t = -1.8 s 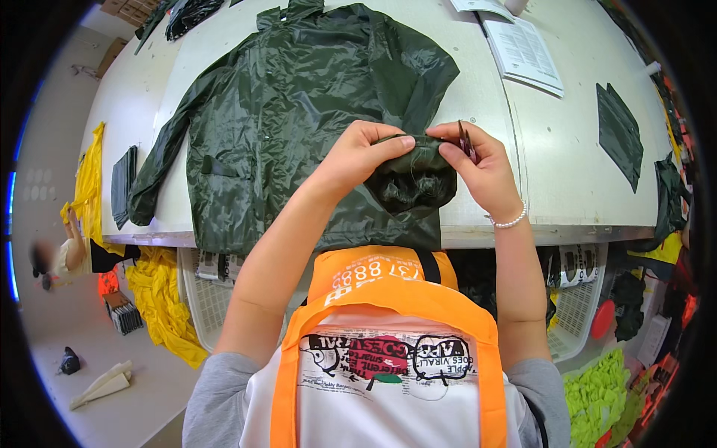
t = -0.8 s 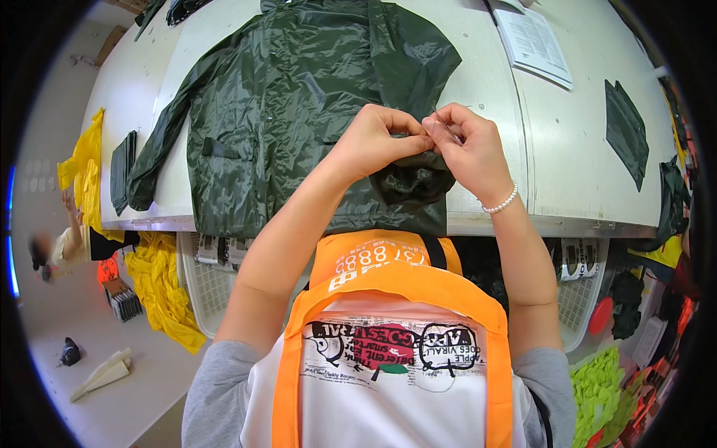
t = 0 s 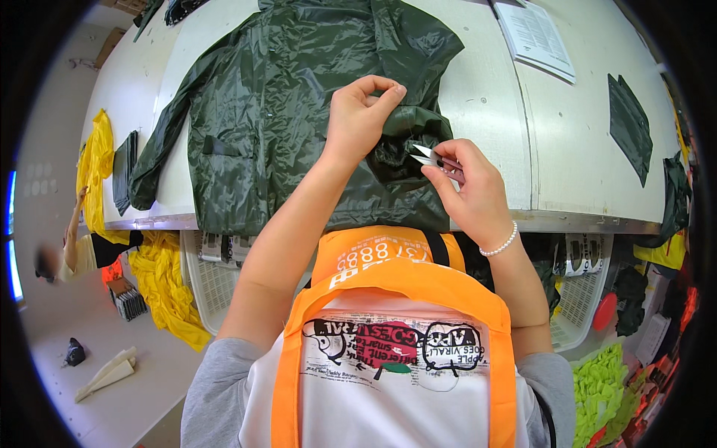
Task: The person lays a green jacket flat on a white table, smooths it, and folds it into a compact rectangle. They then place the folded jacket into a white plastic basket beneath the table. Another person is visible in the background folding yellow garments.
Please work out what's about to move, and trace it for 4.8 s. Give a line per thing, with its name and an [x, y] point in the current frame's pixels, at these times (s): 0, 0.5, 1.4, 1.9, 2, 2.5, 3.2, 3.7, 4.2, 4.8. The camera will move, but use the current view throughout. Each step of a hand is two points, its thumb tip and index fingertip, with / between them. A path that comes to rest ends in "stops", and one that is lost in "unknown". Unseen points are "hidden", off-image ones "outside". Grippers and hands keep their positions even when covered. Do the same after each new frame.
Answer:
dark green rain jacket: [314, 112] [312, 112] [309, 113] [309, 109] [309, 109] [307, 111] [296, 114] [304, 109] stops
small red thread snips: [439, 161] [424, 162] [454, 124] [442, 111] [439, 112] [451, 118] [454, 85] [463, 121] [448, 134] [454, 126]
left hand: [399, 93]/[397, 92] [402, 84]/[401, 90] [398, 73]/[404, 82] [409, 87]/[415, 92] [409, 90]/[416, 95] [381, 71]/[389, 78] [389, 142]/[386, 119] [387, 100]/[395, 112] [401, 104]/[404, 118] [408, 93]/[414, 106]
right hand: [428, 171]/[441, 156] [417, 173]/[427, 156] [437, 132]/[445, 121] [430, 120]/[440, 108] [426, 120]/[434, 110] [427, 123]/[433, 116] [425, 93]/[425, 95] [436, 119]/[426, 97] [431, 123]/[429, 116] [442, 136]/[458, 122]

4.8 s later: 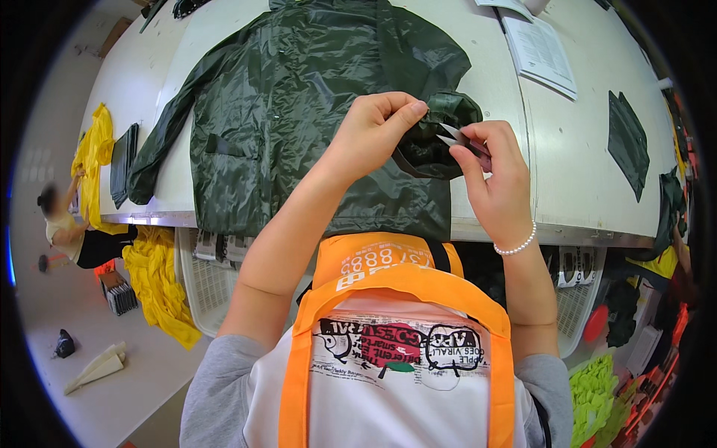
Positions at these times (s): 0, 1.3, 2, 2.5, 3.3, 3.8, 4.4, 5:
small red thread snips: [464, 142] [493, 134] [500, 129] [483, 142] [504, 150] [485, 253] [491, 130] [472, 138]
left hand: [422, 107]/[425, 120] [440, 131]/[435, 129] [418, 111]/[427, 114] [432, 116]/[437, 118] [434, 118]/[441, 121] [420, 111]/[427, 112] [437, 140]/[441, 130] [437, 138]/[439, 140]
right hand: [453, 151]/[468, 138] [463, 124]/[469, 130] [469, 130]/[467, 125] [475, 148]/[482, 133] [469, 154]/[484, 133] [476, 272]/[486, 265] [456, 136]/[455, 121] [462, 145]/[476, 132]

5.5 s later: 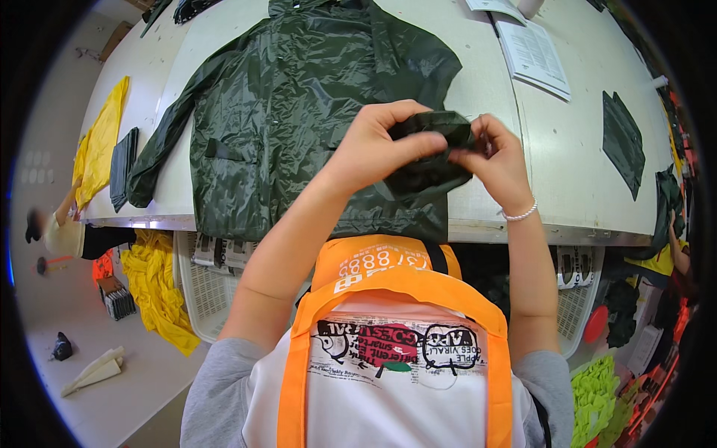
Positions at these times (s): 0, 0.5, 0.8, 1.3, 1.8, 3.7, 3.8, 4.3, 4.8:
dark green rain jacket: [316, 118] [315, 119] [316, 122] [313, 122] [314, 119] [300, 134] [299, 133] [278, 132] [276, 132]
small red thread snips: [484, 143] [499, 163] [505, 196] hidden hidden hidden hidden [242, 214] [241, 214]
left hand: [439, 145]/[440, 132] [396, 148]/[391, 141] [395, 160]/[385, 156] [287, 208]/[267, 182] [285, 180]/[266, 153] [269, 219]/[269, 211] [263, 213]/[263, 207] [242, 211]/[237, 209] [243, 214]/[237, 214]
right hand: [453, 152]/[471, 146] [485, 153]/[492, 145] [491, 182]/[496, 178] [564, 210]/[567, 207] [410, 190]/[401, 164] [322, 184]/[330, 186] [314, 195]/[323, 195] [256, 213]/[264, 207] [255, 213]/[263, 209]

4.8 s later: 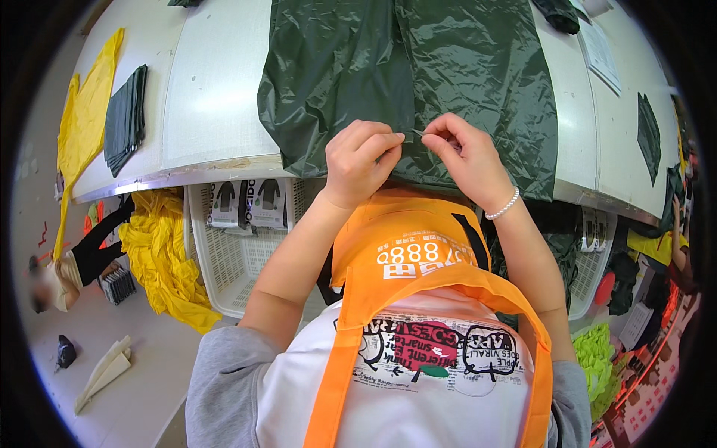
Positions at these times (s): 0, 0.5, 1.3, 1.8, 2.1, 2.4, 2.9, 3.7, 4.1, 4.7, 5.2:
dark green rain jacket: [406, 54] [417, 46] [420, 35] [393, 36] [420, 53] [429, 146] [610, 235] [317, 63] [300, 62] [312, 75] [372, 48]
small red thread snips: [434, 137] [475, 130] [601, 100] [605, 89] stops
left hand: [392, 141]/[395, 138] [385, 177]/[384, 174] [449, 180]/[444, 142] [490, 13]/[466, 6] [567, 36]/[550, 12] unknown
right hand: [426, 140]/[433, 137] [461, 137]/[469, 132] [598, 104]/[597, 97] [519, 60]/[506, 57] [479, 54]/[471, 44] [496, 108]/[498, 92] [642, 316]/[664, 301] outside [420, 9]/outside [396, 29]/[397, 5] [505, 133]/[518, 122]

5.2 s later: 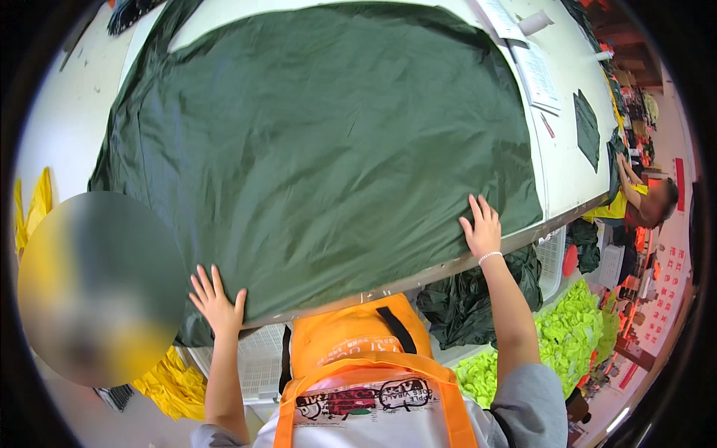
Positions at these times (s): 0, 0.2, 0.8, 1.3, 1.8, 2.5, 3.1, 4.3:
dark green rain jacket: [325, 151] [345, 159] [392, 143] [396, 132] [388, 134] [373, 142] [360, 165] [291, 254]
left hand: [241, 291]/[211, 267] [228, 287]/[201, 268] [361, 107]/[342, 79] [359, 106]/[341, 78] [380, 34]/[369, 13] [330, 136]/[308, 102] [290, 160]/[259, 138] [172, 380]/[176, 376]
right hand: [465, 216]/[475, 200] [510, 186]/[511, 186] [512, 43]/[505, 46] [509, 26]/[500, 36] [497, 33]/[492, 40] [447, 156]/[441, 121] [491, 170]/[501, 149] [549, 239]/[547, 237]

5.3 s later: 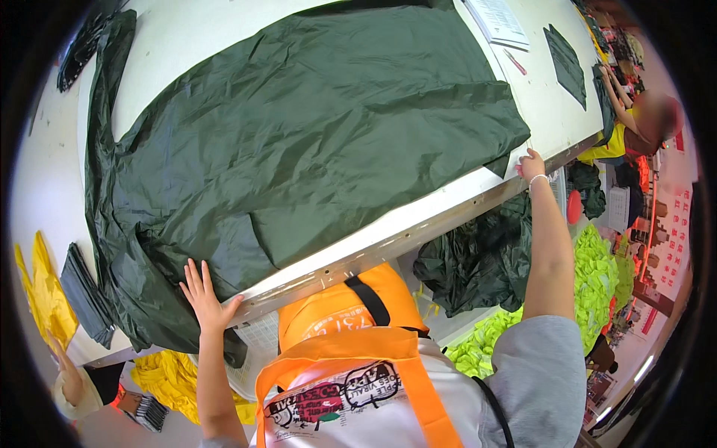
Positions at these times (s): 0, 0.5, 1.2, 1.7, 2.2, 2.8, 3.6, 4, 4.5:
dark green rain jacket: [303, 151] [362, 121] [375, 102] [337, 127] [278, 160] [193, 227] [199, 194] [210, 183] [195, 202]
left hand: [244, 291]/[204, 260] [508, 144]/[500, 113] [500, 131]/[497, 103] [244, 162]/[233, 161] [159, 289]/[142, 291] [234, 346]/[233, 332] [151, 307]/[143, 311] stops
right hand: [520, 155]/[526, 147] [507, 116]/[508, 111] [496, 76]/[491, 67] [509, 70]/[508, 73] [484, 77]/[486, 67] [241, 338]/[229, 307] [322, 96]/[356, 74] [355, 93]/[350, 97] [414, 113]/[425, 115]

